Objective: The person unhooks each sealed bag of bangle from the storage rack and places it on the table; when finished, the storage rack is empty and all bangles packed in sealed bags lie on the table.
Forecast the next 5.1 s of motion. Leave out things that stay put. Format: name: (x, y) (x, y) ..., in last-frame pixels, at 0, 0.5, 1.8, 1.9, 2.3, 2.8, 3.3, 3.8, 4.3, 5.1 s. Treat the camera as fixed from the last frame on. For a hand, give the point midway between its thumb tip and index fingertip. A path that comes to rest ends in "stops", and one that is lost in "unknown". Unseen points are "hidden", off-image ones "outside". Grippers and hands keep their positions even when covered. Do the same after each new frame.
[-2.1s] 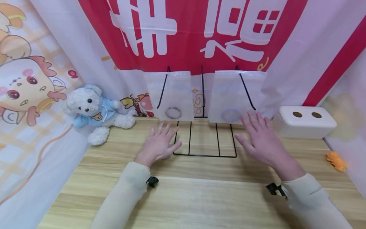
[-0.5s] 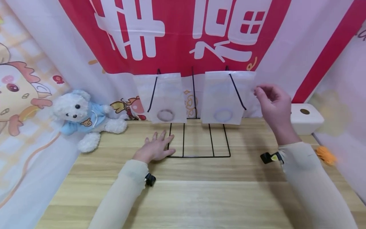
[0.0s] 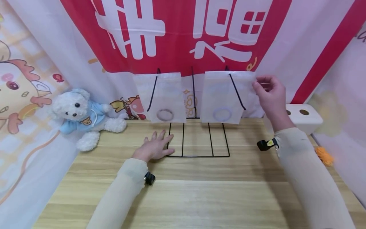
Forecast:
white sealed bag with purple bangle: (226, 97) (226, 97) (228, 98) (228, 98) (228, 101) (230, 103) (231, 107) (233, 114) (236, 120) (240, 131)
right hand: (252, 79) (249, 79) (251, 78) (251, 78) (252, 80) (253, 81) (255, 85) (258, 92) (262, 98) (269, 109)

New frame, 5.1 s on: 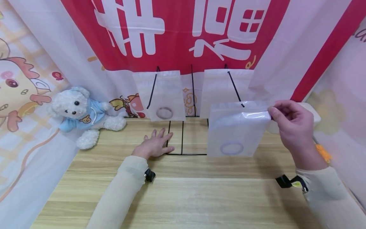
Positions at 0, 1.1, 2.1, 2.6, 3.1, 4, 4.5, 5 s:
white sealed bag with purple bangle: (238, 128) (264, 151) hidden (286, 180) (291, 183) (290, 184) (288, 183) (276, 184)
right hand: (267, 107) (297, 132) (295, 134) (299, 144) (300, 151) (300, 154) (300, 153) (302, 144)

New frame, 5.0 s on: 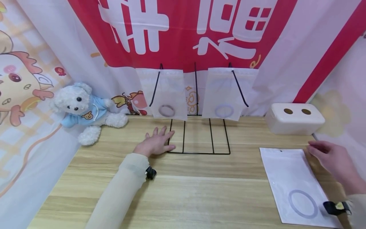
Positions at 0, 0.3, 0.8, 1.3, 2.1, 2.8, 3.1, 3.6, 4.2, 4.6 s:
right hand: (305, 145) (299, 136) (286, 116) (269, 97) (254, 78) (251, 76) (251, 75) (253, 75) (254, 76) (255, 78)

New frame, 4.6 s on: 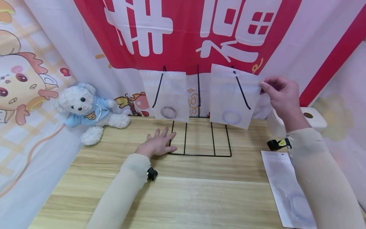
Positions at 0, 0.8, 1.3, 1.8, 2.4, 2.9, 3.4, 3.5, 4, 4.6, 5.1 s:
white sealed bag with purple bangle: (235, 99) (234, 106) (236, 112) (238, 119) (241, 126) (242, 131) (245, 136) (246, 138) (248, 156) (242, 161) (246, 174)
right hand: (257, 80) (259, 88) (262, 93) (265, 99) (269, 107) (274, 112) (279, 118) (281, 121) (276, 135) (264, 129) (256, 141)

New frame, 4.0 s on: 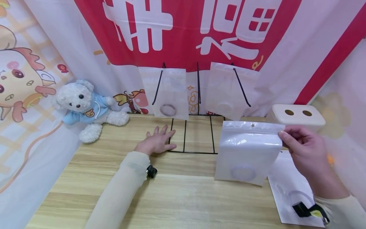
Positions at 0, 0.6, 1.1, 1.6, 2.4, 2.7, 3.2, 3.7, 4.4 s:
white sealed bag with purple bangle: (248, 153) (242, 159) (245, 172) (246, 180) stops
right hand: (276, 132) (263, 126) (255, 139) (255, 146) (253, 150) (254, 147) (258, 136) (260, 114) (257, 85)

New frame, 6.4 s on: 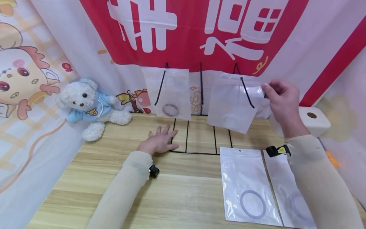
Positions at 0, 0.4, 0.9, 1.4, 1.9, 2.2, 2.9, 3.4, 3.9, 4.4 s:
white sealed bag with white bangle: (235, 103) (236, 108) (239, 114) (241, 120) (243, 126) (246, 129) (241, 136) (215, 153) (199, 158) (197, 160)
right hand: (259, 83) (262, 88) (267, 94) (268, 99) (272, 106) (277, 110) (273, 120) (244, 137) (222, 135) (218, 131)

